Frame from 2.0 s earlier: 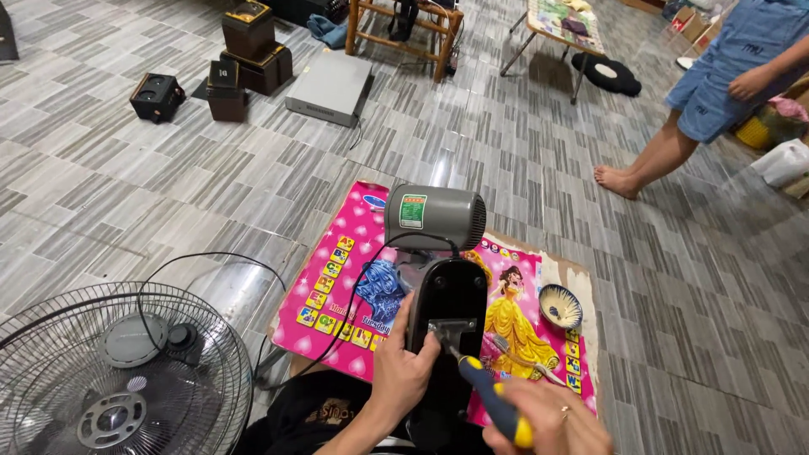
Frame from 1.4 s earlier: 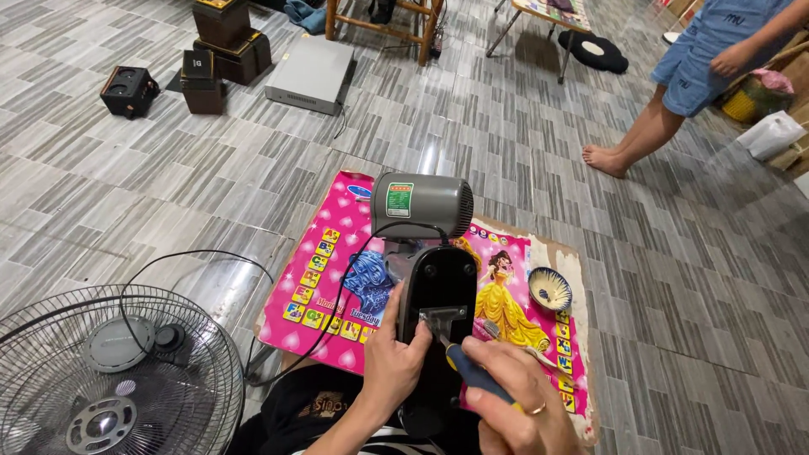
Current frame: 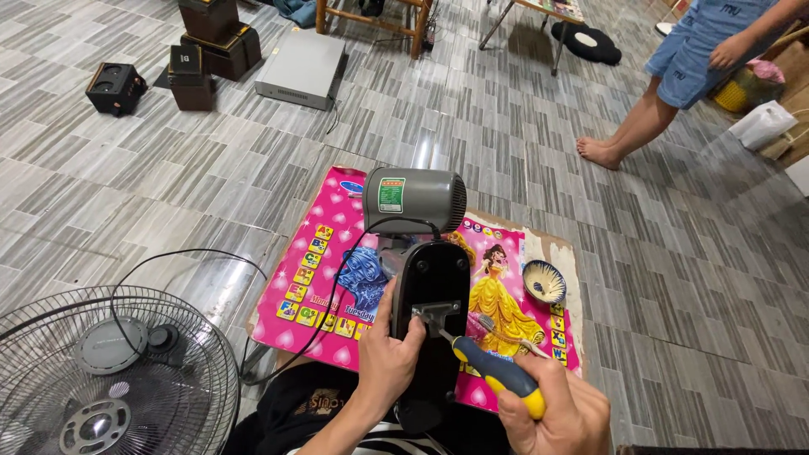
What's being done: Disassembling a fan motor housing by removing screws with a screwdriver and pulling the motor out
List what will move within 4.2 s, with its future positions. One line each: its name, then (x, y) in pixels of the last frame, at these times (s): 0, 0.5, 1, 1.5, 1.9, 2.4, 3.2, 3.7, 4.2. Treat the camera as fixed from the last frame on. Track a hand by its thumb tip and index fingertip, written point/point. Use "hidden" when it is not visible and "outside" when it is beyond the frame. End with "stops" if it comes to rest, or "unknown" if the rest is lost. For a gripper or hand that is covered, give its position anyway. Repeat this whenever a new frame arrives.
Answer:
blue and yellow screwdriver: (487, 365) (490, 370) (486, 352) (466, 378) (480, 358) (480, 371) (479, 362) stops
right hand: (498, 392)/(520, 365) (505, 426)/(513, 431) (544, 349)/(528, 378) (476, 431)/(490, 423) (469, 406)/(464, 414) (489, 386)/(474, 378) (486, 422)/(492, 426) (505, 392)/(497, 420) (508, 393)/(497, 421)

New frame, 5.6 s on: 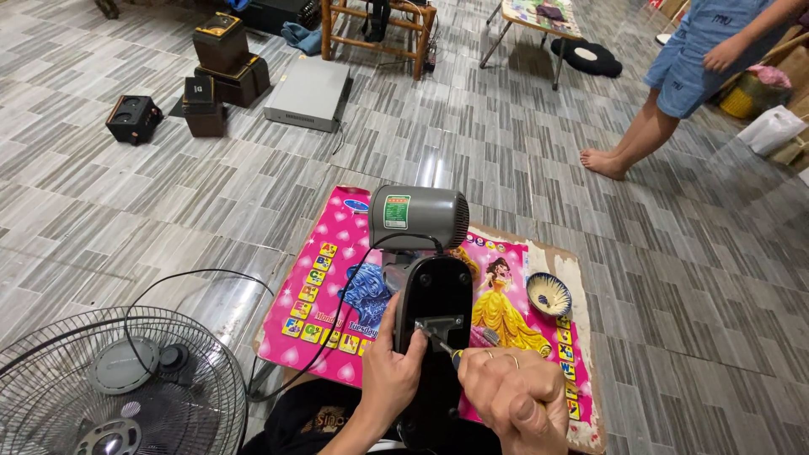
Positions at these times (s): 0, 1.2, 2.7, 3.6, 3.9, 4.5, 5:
blue and yellow screwdriver: (479, 377) (476, 377) (478, 374) (478, 375) (477, 376) (537, 394) (501, 356)
right hand: (511, 405)/(504, 434) (516, 397)/(500, 435) (525, 391)/(500, 425) (525, 389)/(498, 427) (527, 395)/(500, 430) outside (477, 352)/(477, 359)

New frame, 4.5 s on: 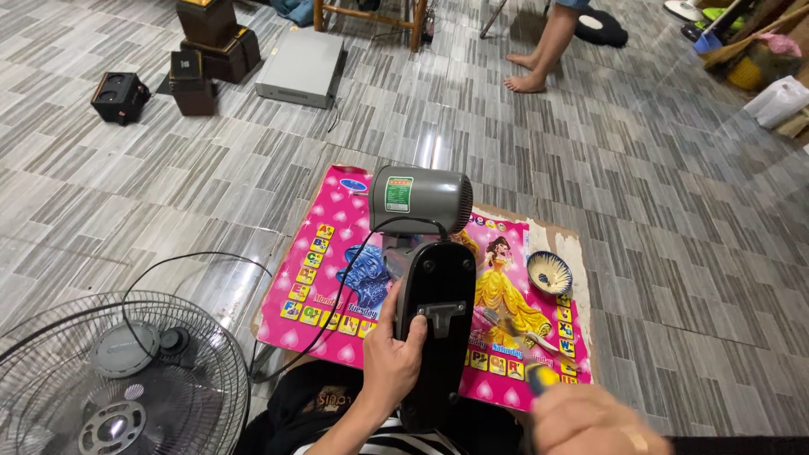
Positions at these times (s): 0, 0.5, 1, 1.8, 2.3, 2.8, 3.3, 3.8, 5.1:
gray fan motor and base assembly: (431, 263) (422, 262) (403, 265) (376, 258) (380, 257) (376, 253) (383, 256) (379, 257) (376, 258)
blue and yellow screwdriver: (541, 378) (504, 337) (490, 339) (491, 337) (503, 332) stops
left hand: (419, 323)/(401, 283) (413, 324)/(393, 288) (386, 331)/(369, 299) (368, 327)/(347, 294) (371, 327)/(348, 295) (367, 324)/(344, 296) (373, 324)/(355, 293) (371, 323)/(354, 294) (364, 325)/(345, 295)
right hand: outside (479, 333)/(479, 340) (459, 348)/(462, 340) (475, 332)/(474, 336) (477, 333)/(479, 335) (473, 333)/(475, 334) (478, 336)/(478, 337) (474, 334)/(474, 335) (471, 335)/(472, 335)

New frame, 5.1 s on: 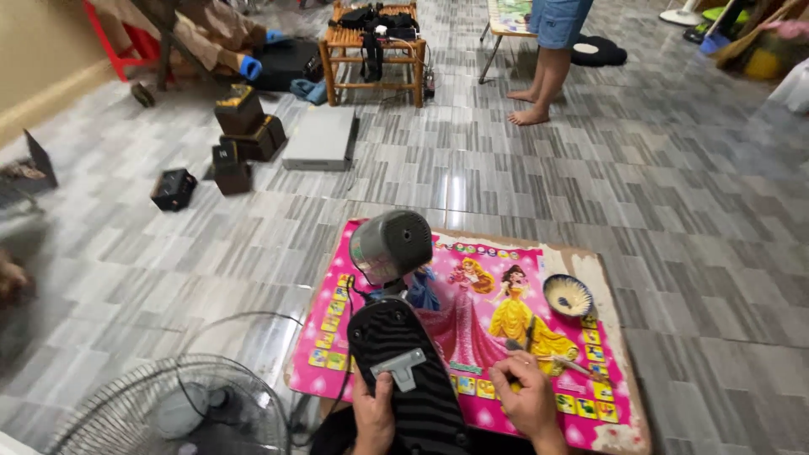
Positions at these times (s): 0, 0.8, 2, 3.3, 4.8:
left hand: (386, 376)/(367, 349) (393, 378)/(371, 352) (399, 379)/(378, 350) (407, 390)/(378, 350) (409, 410)/(380, 364)
right hand: (493, 374)/(494, 375) (493, 378)/(496, 375) (498, 376)/(499, 375) (494, 375)/(495, 375) (479, 373)/(480, 353)

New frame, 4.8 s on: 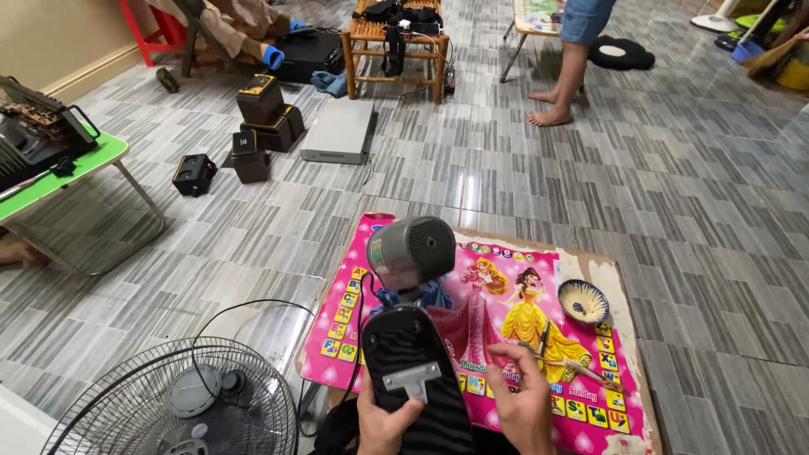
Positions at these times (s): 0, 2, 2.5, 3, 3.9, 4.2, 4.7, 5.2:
gray fan motor and base assembly: (404, 315) hidden hidden (445, 383) (455, 293) (458, 288) (468, 289) (470, 276)

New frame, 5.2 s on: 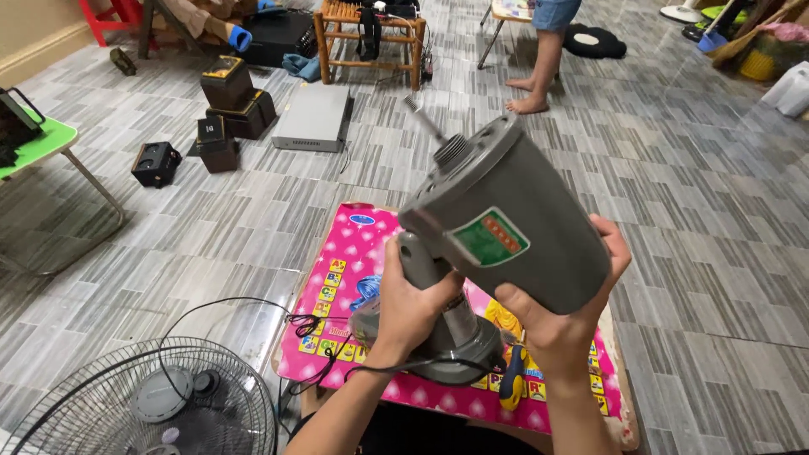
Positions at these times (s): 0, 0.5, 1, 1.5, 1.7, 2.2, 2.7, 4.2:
gray fan motor and base assembly: (458, 265) (466, 269) (446, 275) (429, 301) (431, 311) (437, 311) (440, 306) (442, 315)
left hand: (458, 276)/(428, 242) (474, 282)/(439, 247) (459, 282)/(425, 241) (437, 309)/(408, 271) (442, 316)/(417, 280) (444, 323)/(409, 285) (443, 325)/(404, 285) (382, 441)/(389, 423)
right hand: (502, 287)/(575, 225) (532, 302)/(601, 232) (495, 322)/(520, 284) (480, 338)/(499, 308) (468, 332)/(499, 315) (482, 344)/(545, 295) (495, 357)/(555, 311) (405, 342)/(415, 310)

